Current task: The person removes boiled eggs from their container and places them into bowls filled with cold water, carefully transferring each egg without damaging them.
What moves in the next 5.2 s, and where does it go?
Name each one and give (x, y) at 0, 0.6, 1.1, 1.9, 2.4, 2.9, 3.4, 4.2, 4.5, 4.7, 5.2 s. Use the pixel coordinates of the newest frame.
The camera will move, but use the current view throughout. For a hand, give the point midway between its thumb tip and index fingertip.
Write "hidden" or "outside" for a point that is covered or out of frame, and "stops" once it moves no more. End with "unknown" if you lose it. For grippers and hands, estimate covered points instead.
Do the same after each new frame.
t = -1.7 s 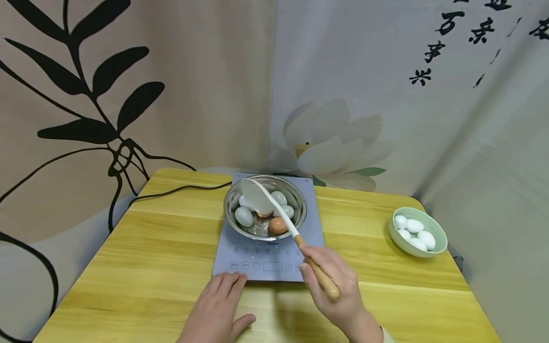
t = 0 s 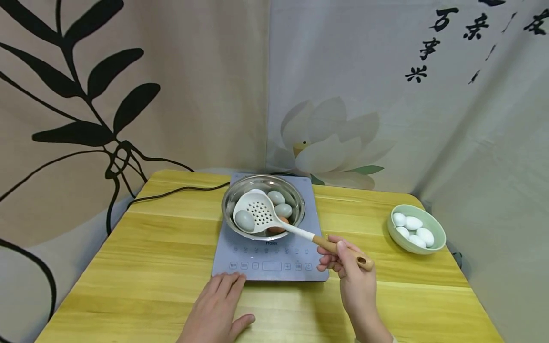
white slotted spoon with wooden handle: (297, 231) (368, 221) (473, 252) (482, 260) (476, 259) (470, 241) (303, 209) (269, 231) (284, 231) (288, 232) (294, 229)
grey-green egg: (244, 220) (317, 195) (424, 212) (432, 223) (416, 227) stops
white egg: (245, 205) (245, 205) (245, 205) (245, 205) (245, 205) (245, 205) (245, 205) (240, 215) (242, 219) (243, 219) (241, 212)
right hand: (328, 239) (407, 235) (514, 271) (514, 276) (502, 278) (499, 268) (324, 234) (270, 269) (296, 268) (310, 256) (326, 234)

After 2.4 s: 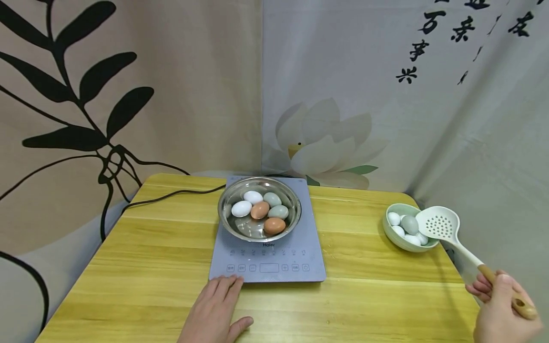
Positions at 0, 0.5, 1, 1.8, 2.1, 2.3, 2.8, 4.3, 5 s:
white slotted spoon with wooden handle: (468, 254) (462, 238) (299, 209) (266, 232) (280, 231) (285, 232) (291, 230) (479, 248) (460, 228)
white egg: (241, 209) (241, 209) (241, 209) (237, 217) (239, 221) (239, 221) (237, 214) (426, 212) (403, 210)
right hand: (493, 272) (491, 262) (320, 233) (267, 270) (293, 268) (307, 256) (322, 234) (509, 263) (484, 251)

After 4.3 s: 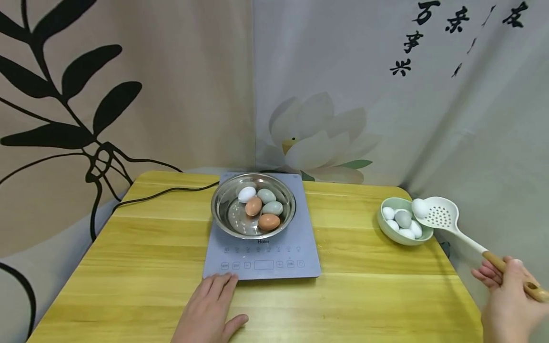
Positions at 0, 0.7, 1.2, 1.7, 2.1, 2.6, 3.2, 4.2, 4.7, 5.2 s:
white slotted spoon with wooden handle: (472, 243) (453, 223) (306, 207) (276, 218) (274, 228) (282, 230) (283, 231) (285, 228) (289, 223) (335, 212)
white egg: (419, 208) (397, 206) stops
brown egg: (253, 206) (253, 206) (253, 206) (244, 218) (235, 225) (235, 224) (235, 224) (236, 222) (238, 217) (283, 195)
right hand: (502, 257) (476, 246) (327, 234) (284, 256) (288, 264) (309, 247) (308, 243) (305, 241) (313, 220) (362, 215)

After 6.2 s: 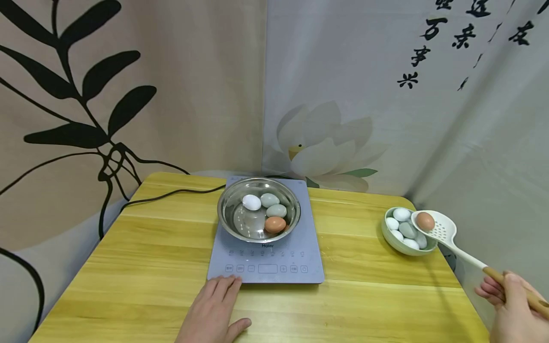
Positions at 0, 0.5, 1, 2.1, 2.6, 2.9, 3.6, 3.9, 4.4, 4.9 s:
white slotted spoon with wooden handle: (469, 258) (465, 256) (463, 236) (278, 222) (282, 233) (288, 232) (306, 224) (367, 222) (468, 247) (480, 261)
white egg: (251, 202) (251, 202) (251, 202) (241, 209) (238, 221) (238, 218) (257, 202) (319, 192) (421, 211) (434, 222)
right hand: (501, 270) (471, 267) (449, 265) (280, 258) (298, 259) (312, 240) (338, 234) (402, 237) (496, 261) (515, 279)

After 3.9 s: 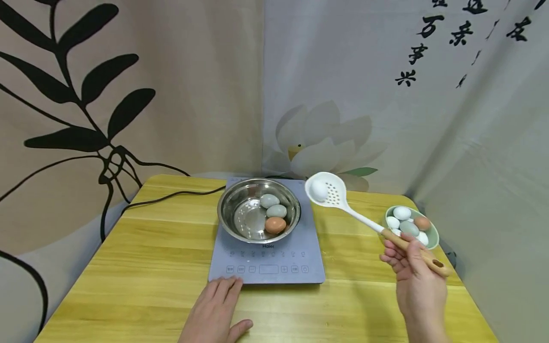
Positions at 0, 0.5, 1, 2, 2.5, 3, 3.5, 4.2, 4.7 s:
white slotted spoon with wooden handle: (366, 221) (469, 244) (482, 258) (480, 261) (358, 216) (309, 221) (303, 229) (295, 223) (292, 226)
white egg: (318, 191) (421, 209) (434, 220) (396, 223) stops
brown egg: (275, 225) (275, 225) (275, 225) (275, 225) (275, 225) (272, 226) (257, 231) (245, 227) (242, 226)
right hand: (401, 236) (498, 258) (517, 276) (496, 278) (382, 244) (326, 257) (322, 257) (315, 252) (308, 258)

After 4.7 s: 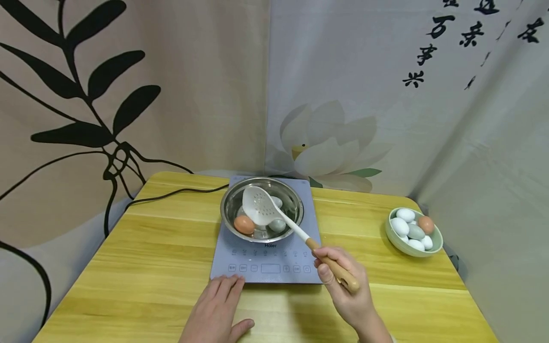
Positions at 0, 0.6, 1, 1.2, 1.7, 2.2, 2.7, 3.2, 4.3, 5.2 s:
white slotted spoon with wooden handle: (295, 227) (293, 235) (297, 236) (304, 234) (412, 238) (504, 274) (491, 264) (493, 253) (309, 229) (299, 225)
brown egg: (244, 225) (244, 225) (247, 220) (254, 217) (359, 200) (451, 234) (435, 235) (432, 241) stops
grey-green egg: (277, 224) (277, 224) (277, 224) (277, 224) (277, 224) (277, 224) (277, 224) (277, 224) (283, 222) (253, 227)
right hand: (311, 259) (317, 252) (330, 241) (340, 239) (451, 255) (534, 288) (504, 272) (514, 270) (320, 270) (323, 247)

